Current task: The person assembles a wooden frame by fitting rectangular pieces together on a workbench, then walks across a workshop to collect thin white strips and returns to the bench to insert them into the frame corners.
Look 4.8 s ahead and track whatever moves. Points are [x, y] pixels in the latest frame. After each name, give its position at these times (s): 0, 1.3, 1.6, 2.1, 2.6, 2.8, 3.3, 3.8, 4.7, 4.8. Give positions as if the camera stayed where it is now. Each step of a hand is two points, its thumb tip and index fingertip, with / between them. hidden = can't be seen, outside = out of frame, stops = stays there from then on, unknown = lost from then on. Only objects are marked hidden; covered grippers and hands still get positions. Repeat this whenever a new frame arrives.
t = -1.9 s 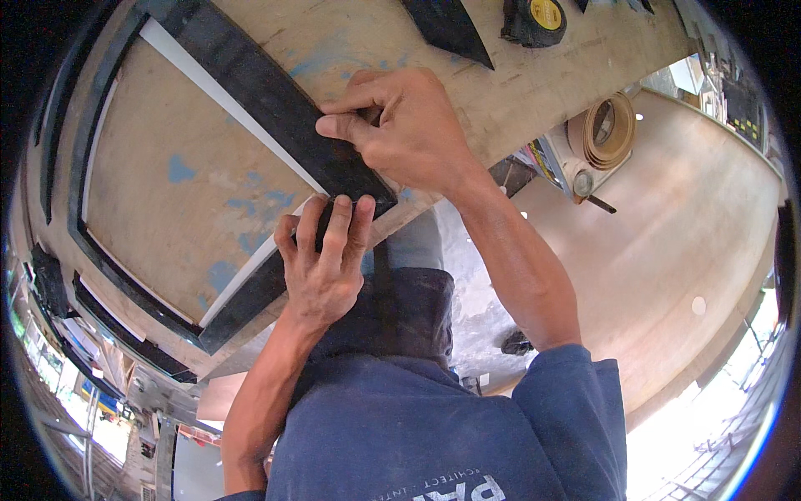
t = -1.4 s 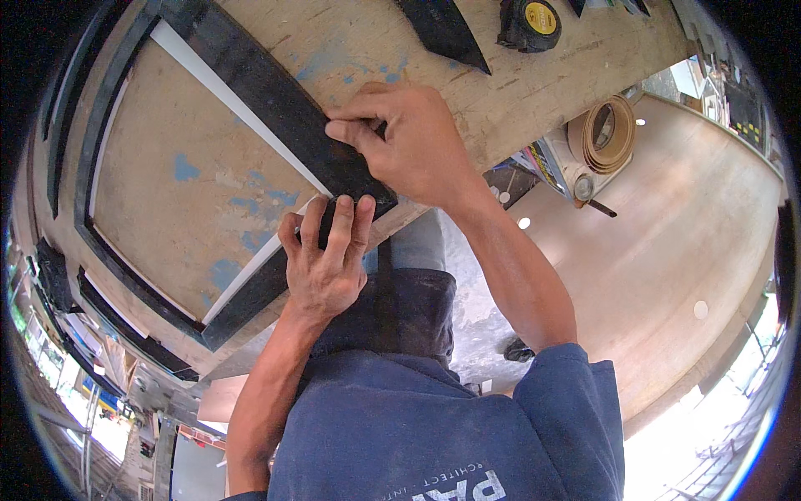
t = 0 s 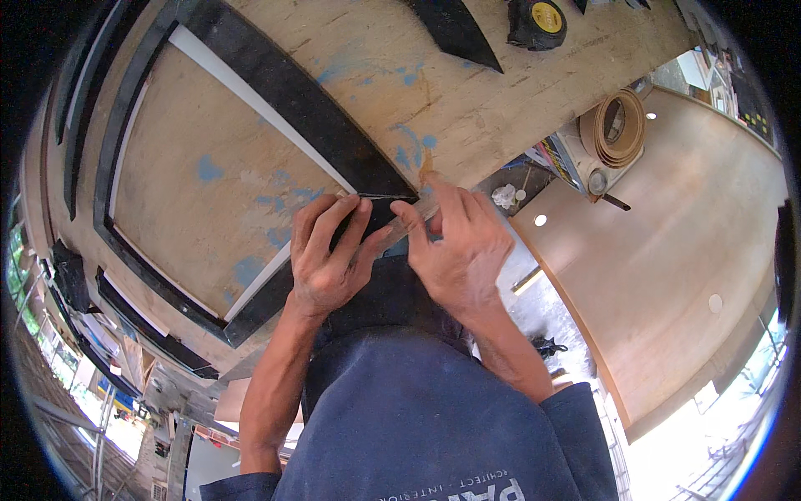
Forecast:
black rectangular wooden frame: [295, 105] [304, 103] [305, 105] [304, 100] [305, 101] [304, 98] [301, 96] [287, 87] [281, 83] [281, 80]
left hand: [375, 233]/[366, 206] [384, 227]/[380, 195] [380, 224]/[375, 198] [379, 225]/[378, 193] [381, 225]/[376, 201] [379, 223]/[373, 200] [327, 175]/[347, 140] [327, 176]/[374, 142] [334, 177]/[378, 150] [336, 179]/[377, 149]
right hand: [414, 207]/[428, 192] [420, 205]/[420, 186] [406, 216]/[412, 202] [406, 207]/[414, 196] [444, 213]/[452, 207] [454, 192]/[463, 184] [405, 195]/[420, 178] [395, 199]/[416, 185] [396, 202]/[410, 195] [398, 200]/[410, 194]

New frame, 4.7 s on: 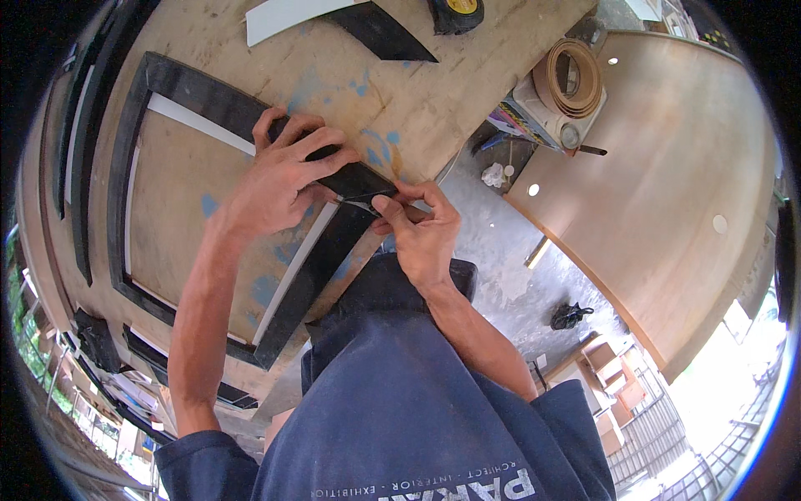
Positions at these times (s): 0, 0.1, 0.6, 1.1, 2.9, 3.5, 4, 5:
left hand: [321, 189]/[353, 156] [324, 190]/[352, 156] [330, 195]/[358, 151] [321, 197]/[358, 150] [300, 170]/[326, 133] [329, 210]/[359, 152] [339, 209]/[369, 154] [343, 202]/[368, 166]

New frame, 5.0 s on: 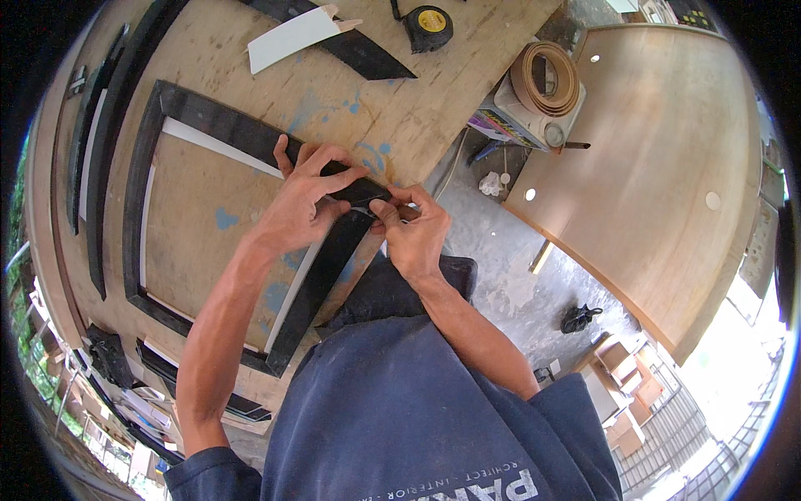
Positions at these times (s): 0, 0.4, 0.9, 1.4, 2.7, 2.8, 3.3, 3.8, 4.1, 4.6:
left hand: [343, 212]/[363, 178] [350, 217]/[369, 178] [347, 218]/[368, 177] [348, 218]/[368, 175] [343, 233]/[368, 177] [344, 233]/[368, 176] [347, 231]/[366, 177] stops

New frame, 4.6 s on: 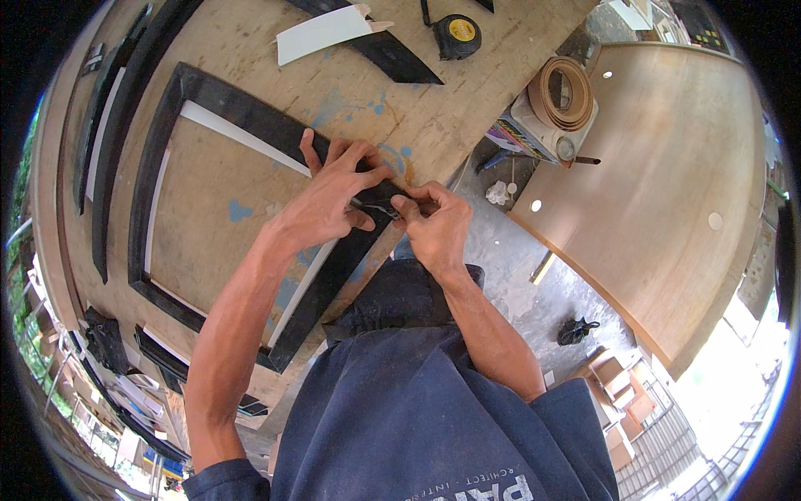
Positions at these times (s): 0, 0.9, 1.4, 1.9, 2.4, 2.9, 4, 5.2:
left hand: [363, 228]/[388, 181] [362, 230]/[388, 180] [361, 229]/[386, 177] [357, 234]/[378, 185] [358, 235]/[380, 185] [362, 234]/[386, 185] [367, 228]/[357, 166] [377, 234]/[369, 211]
right hand: [399, 198]/[403, 198] [398, 200]/[404, 199] [399, 200]/[418, 190] [393, 213]/[401, 213] [392, 209]/[396, 210] [401, 206]/[401, 204] [408, 199]/[408, 197] [404, 190]/[407, 194]

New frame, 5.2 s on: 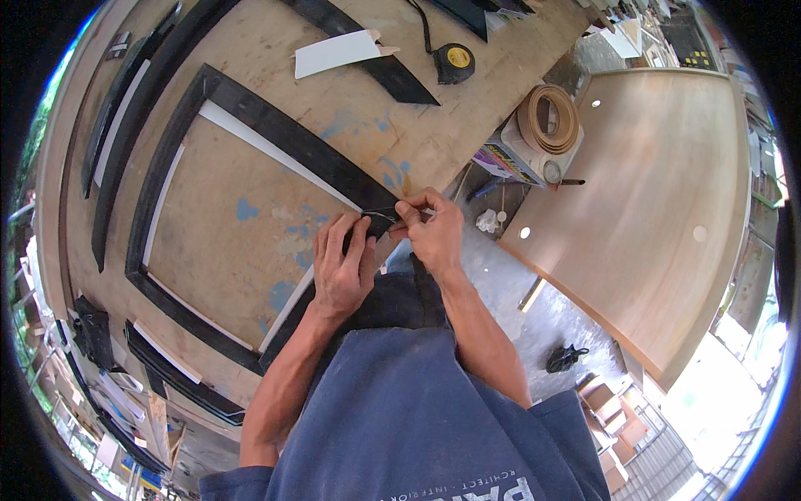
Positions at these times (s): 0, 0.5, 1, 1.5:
left hand: [373, 243]/[368, 220] [389, 236]/[389, 216] [386, 235]/[385, 218] [359, 249]/[362, 244]

